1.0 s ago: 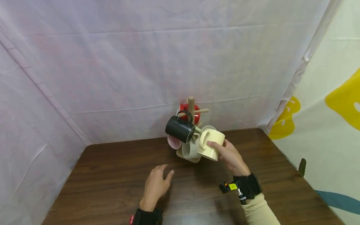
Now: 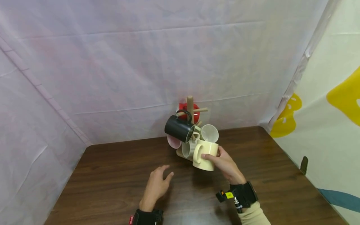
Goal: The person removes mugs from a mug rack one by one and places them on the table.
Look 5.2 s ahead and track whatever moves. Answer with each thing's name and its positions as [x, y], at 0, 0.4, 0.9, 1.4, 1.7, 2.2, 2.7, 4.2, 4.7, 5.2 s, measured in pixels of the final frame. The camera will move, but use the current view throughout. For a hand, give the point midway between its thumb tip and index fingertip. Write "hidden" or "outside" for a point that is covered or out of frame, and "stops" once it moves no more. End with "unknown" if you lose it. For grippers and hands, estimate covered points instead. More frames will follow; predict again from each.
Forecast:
cream mug: [206, 156] [205, 157] [205, 157] [204, 159] [203, 159] [201, 161] [200, 161] [196, 162] [194, 163] [189, 164]
left hand: [170, 169] [170, 170] [177, 169] [184, 168] [187, 168] [188, 165] [190, 164] [187, 167] [185, 169] [180, 171]
right hand: [204, 150] [203, 152] [203, 152] [202, 153] [201, 154] [200, 155] [198, 156] [194, 157] [192, 158] [191, 159]

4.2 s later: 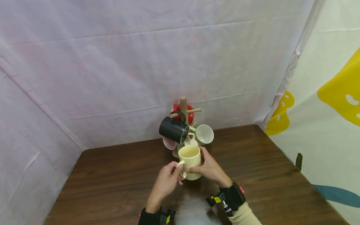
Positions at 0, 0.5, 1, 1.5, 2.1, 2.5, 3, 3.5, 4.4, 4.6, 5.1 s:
cream mug: [191, 162] [189, 163] [184, 165] [180, 165] [171, 163] [162, 161] [147, 161] [138, 161] [123, 164] [120, 166] [110, 169]
left hand: [182, 167] [180, 170] [175, 172] [169, 172] [161, 170] [152, 169] [139, 169] [132, 170] [117, 173] [115, 174] [106, 177]
right hand: [189, 157] [187, 158] [186, 160] [185, 160] [186, 163] [185, 165] [184, 167] stops

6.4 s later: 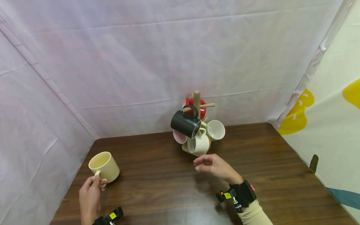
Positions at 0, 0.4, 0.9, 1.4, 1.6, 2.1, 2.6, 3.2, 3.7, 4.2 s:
left hand: [101, 175] [100, 176] [98, 178] [97, 178] [98, 179] [97, 181] [96, 180] [93, 179] [86, 180] [88, 175]

